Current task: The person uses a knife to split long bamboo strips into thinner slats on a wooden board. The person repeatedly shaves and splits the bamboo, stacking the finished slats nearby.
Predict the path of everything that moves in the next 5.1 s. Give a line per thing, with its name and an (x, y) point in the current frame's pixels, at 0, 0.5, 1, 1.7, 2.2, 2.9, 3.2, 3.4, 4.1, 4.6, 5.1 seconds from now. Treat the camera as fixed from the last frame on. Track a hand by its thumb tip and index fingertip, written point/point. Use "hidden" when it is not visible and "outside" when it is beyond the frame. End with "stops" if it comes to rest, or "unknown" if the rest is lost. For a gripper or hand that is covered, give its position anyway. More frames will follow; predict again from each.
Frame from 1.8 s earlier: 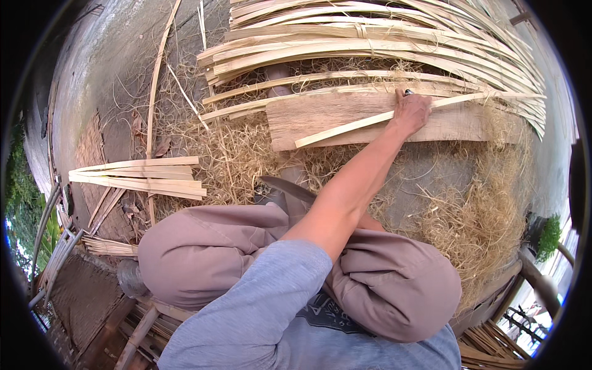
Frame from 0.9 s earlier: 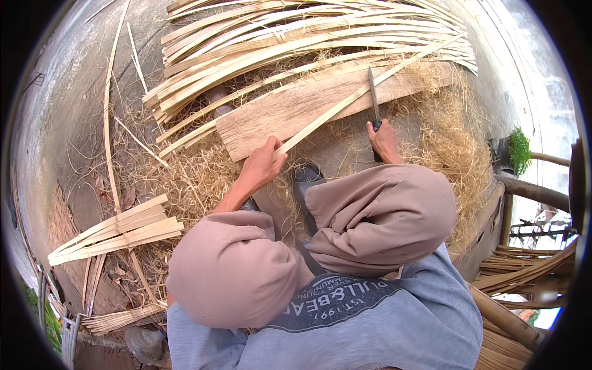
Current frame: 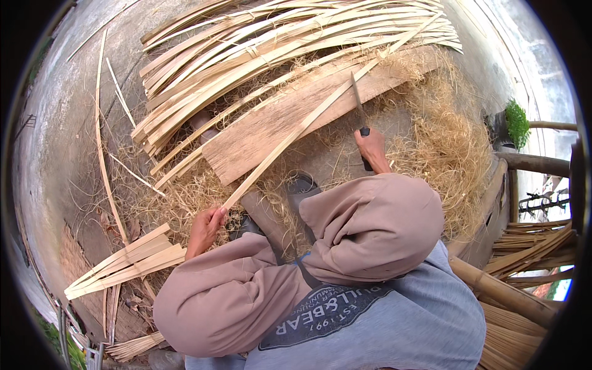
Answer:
black-handled knife: (362, 118) (333, 106) (345, 108) (328, 115) (343, 101) (359, 91) (284, 148) (363, 83) (322, 107) (319, 117) (350, 90)
long bamboo strip: (328, 102) (322, 108) (312, 115) (303, 115) (289, 127) (299, 120) (290, 120) (288, 127) (305, 114) (304, 119) (315, 112)
left hand: (224, 208)/(222, 226) (219, 218)/(216, 231) (240, 202)/(236, 193) (210, 227)/(210, 220) (197, 246)/(196, 239) (228, 204)/(220, 211) (213, 231)/(206, 235) (191, 261)/(187, 264) (212, 221)/(210, 239) (231, 213)/(226, 204) (221, 212)/(223, 215)
right hand: (350, 135)/(360, 136) (340, 130)/(350, 129) (345, 124)/(354, 128) (341, 138)/(350, 134) (355, 126)/(365, 126) (365, 113)/(373, 116) (311, 164)/(320, 154) (367, 105)/(376, 108) (337, 127)/(345, 125) (327, 144)/(337, 141) (354, 112)/(361, 117)

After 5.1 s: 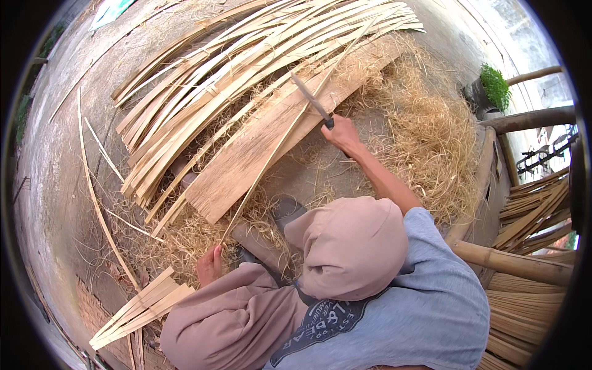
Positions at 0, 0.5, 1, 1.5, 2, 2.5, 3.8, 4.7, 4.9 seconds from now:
black-handled knife: (316, 105) (350, 93) (345, 93) (307, 124) (288, 151) (255, 212) (343, 99) (345, 92) (319, 118)
long bamboo strip: (287, 134) (290, 133) (282, 141) (276, 154) (264, 167) (262, 161) (267, 161) (268, 167) (262, 164)
left hand: (217, 248)/(220, 250) (215, 252)/(217, 256) (220, 255)/(217, 263) (219, 266)/(215, 273) (213, 267)/(212, 274) (225, 230)/(226, 241) (207, 276)/(200, 267) (218, 253)/(217, 262) (215, 253)/(213, 260)
right hand: (324, 126)/(334, 128) (348, 111)/(355, 114) (341, 111)/(352, 114) (326, 144)/(335, 140) (314, 161)/(320, 151) (289, 209)/(294, 197) (346, 115)/(355, 117) (343, 106)/(353, 109) (319, 124)/(322, 126)

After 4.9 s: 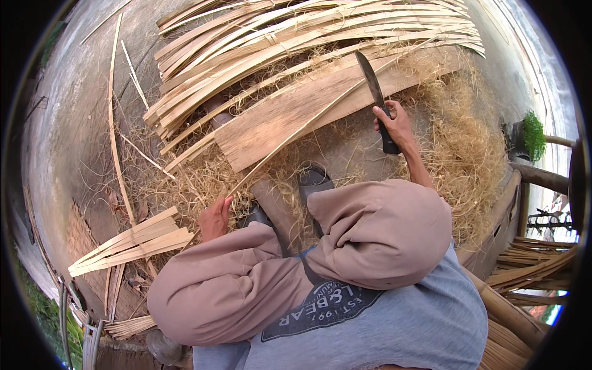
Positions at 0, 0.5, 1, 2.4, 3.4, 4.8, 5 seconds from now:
black-handled knife: (378, 100) (346, 130) (374, 95) (328, 126) (335, 114) (353, 106) (304, 151)
long bamboo strip: (308, 124) (312, 121) (303, 133) (294, 138) (292, 146) (290, 137) (286, 134)
left hand: (230, 199)/(224, 206) (236, 194)/(230, 201) (235, 198)/(233, 196) (234, 194)/(227, 209) (249, 189)/(244, 175) (249, 179)/(239, 188) (244, 183)/(234, 193)
right hand: (378, 106)/(378, 109) (343, 148)/(343, 159) (376, 118)/(388, 122) (344, 151)/(355, 146) (341, 142)/(351, 142) (363, 134)/(376, 132) (331, 166)/(342, 157)

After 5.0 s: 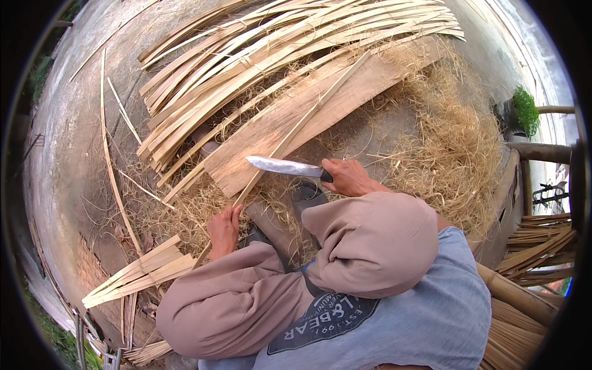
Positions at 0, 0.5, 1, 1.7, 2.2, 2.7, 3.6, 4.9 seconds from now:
black-handled knife: (293, 168) (378, 87) (296, 161) (393, 92) (356, 113) (328, 130) (278, 182) (355, 107)
long bamboo strip: (273, 154) (260, 176) (276, 167) (263, 179) (276, 169) (271, 176) (267, 167) (266, 171)
left hand: (239, 207)/(231, 217) (222, 232)/(218, 239) (244, 206)/(240, 193) (217, 233)/(214, 222) (244, 210)/(237, 214) (238, 220)/(233, 223) (241, 210)/(233, 221) (225, 230)/(220, 220)
right hand: (321, 180)/(331, 169) (385, 110)/(393, 112) (319, 182)/(329, 174) (383, 113)/(394, 117) (351, 140)/(362, 138) (352, 143)/(363, 143) (315, 186)/(323, 174) (353, 125)/(363, 128)

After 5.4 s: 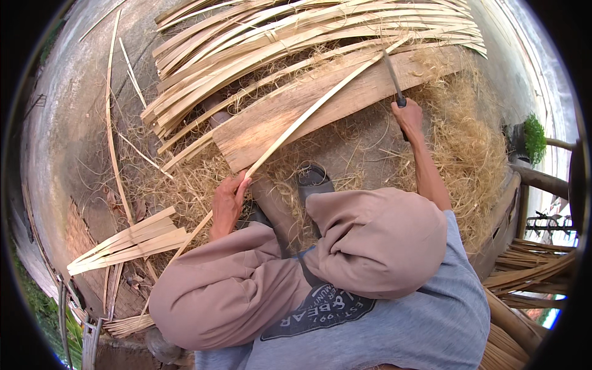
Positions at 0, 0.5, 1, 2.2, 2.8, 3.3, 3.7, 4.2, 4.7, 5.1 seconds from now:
black-handled knife: (397, 88) (323, 109) (326, 124) (295, 154) (387, 92) (388, 88) (385, 101) stops
long bamboo strip: (276, 146) (270, 146) (266, 160) (260, 161) (247, 172) (223, 190) (153, 225) (159, 221) (162, 221) (152, 220)
left hand: (246, 183)/(243, 177) (240, 185)/(242, 185) (217, 214)/(219, 209) (223, 201)/(215, 218) (186, 242)/(181, 258) (157, 262)/(158, 274) (97, 277)/(93, 278) (187, 206)/(195, 200) (170, 220)/(182, 213) (152, 225)/(159, 219)
right hand: (385, 105)/(393, 110) (343, 134)/(354, 131) (349, 140)/(360, 137) (327, 163)/(338, 156) (383, 113)/(390, 119) (379, 100)/(393, 92) (284, 149)/(297, 140) (245, 179)/(246, 171) (242, 181)/(242, 170) (226, 194)/(222, 182)

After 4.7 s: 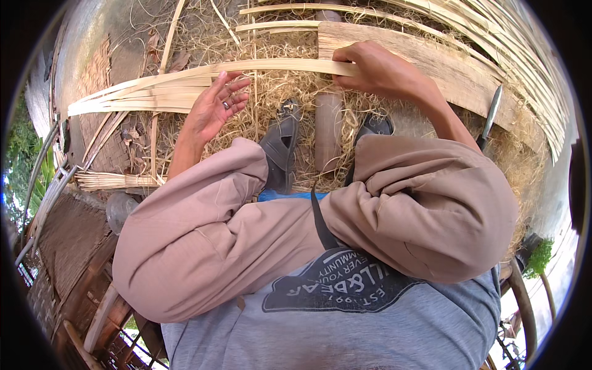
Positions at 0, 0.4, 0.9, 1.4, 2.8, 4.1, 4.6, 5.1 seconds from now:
long bamboo strip: (208, 69) (196, 64) (181, 72) (170, 83) (163, 90) stops
left hand: (224, 69)/(240, 71) (198, 64)/(210, 63) (187, 71)/(195, 71) (176, 85)/(180, 77) (212, 88)/(226, 91) (273, 114)/(266, 103) (256, 127)/(247, 121) (234, 124)/(225, 116)
right hand: (343, 79)/(347, 71) (322, 77)/(321, 65) (333, 95)/(338, 88) (439, 70)/(438, 64) (259, 94)/(267, 98) (297, 94)/(286, 57) (290, 86)/(275, 63) (280, 46)/(278, 49)

